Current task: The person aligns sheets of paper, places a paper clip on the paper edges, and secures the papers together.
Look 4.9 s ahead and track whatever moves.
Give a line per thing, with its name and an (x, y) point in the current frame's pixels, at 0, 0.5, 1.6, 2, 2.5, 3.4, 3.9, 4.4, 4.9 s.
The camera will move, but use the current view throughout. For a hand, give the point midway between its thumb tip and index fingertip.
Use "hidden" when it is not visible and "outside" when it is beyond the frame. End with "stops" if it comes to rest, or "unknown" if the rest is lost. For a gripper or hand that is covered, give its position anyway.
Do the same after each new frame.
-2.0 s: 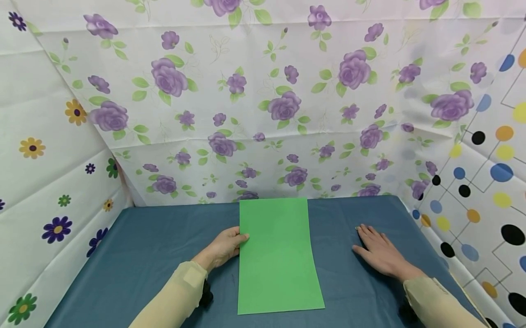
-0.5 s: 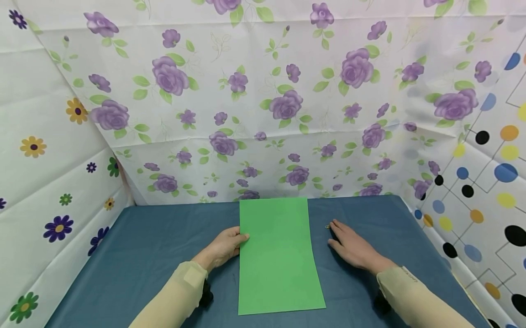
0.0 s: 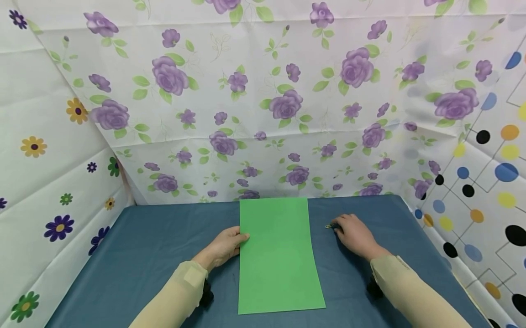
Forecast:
small paper clip: (328, 226) (328, 226) (327, 225) (328, 225) (328, 225) (328, 212) (327, 208) (321, 198) (299, 186)
right hand: (328, 226) (325, 225) (325, 225) (325, 224) (324, 224) (323, 210) (323, 205) (317, 193) (295, 181)

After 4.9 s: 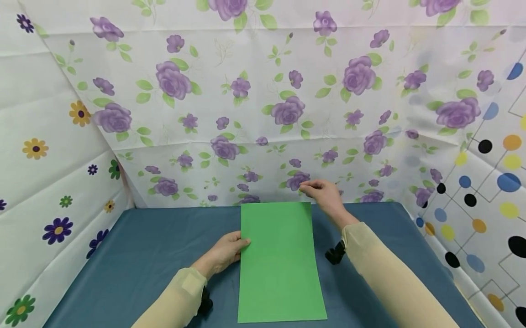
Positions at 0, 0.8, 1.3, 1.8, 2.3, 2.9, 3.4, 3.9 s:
small paper clip: (300, 191) (272, 186) (257, 191) (250, 196) (249, 198) stops
right hand: (297, 186) (269, 182) (255, 189) (254, 192) (252, 194) stops

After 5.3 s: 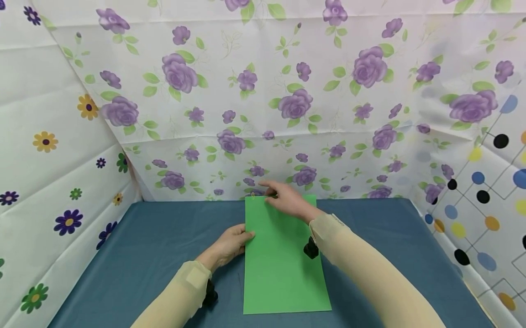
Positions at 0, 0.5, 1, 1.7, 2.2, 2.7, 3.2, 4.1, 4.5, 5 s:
right hand: (258, 190) (258, 191) (256, 194) (256, 196) (257, 196) (257, 197) (258, 197) (260, 193) (281, 184) (308, 184)

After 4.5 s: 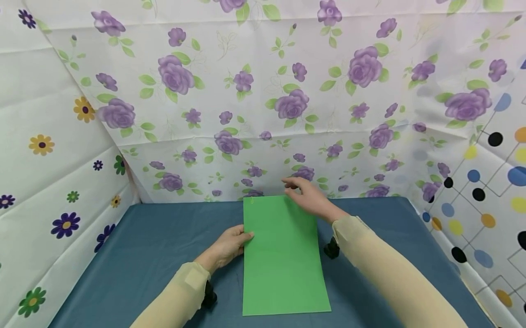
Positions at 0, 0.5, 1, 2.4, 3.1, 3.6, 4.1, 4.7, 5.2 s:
right hand: (279, 184) (306, 184) (315, 196) (304, 231) (305, 234) (306, 234) (307, 231) (307, 227) (306, 223)

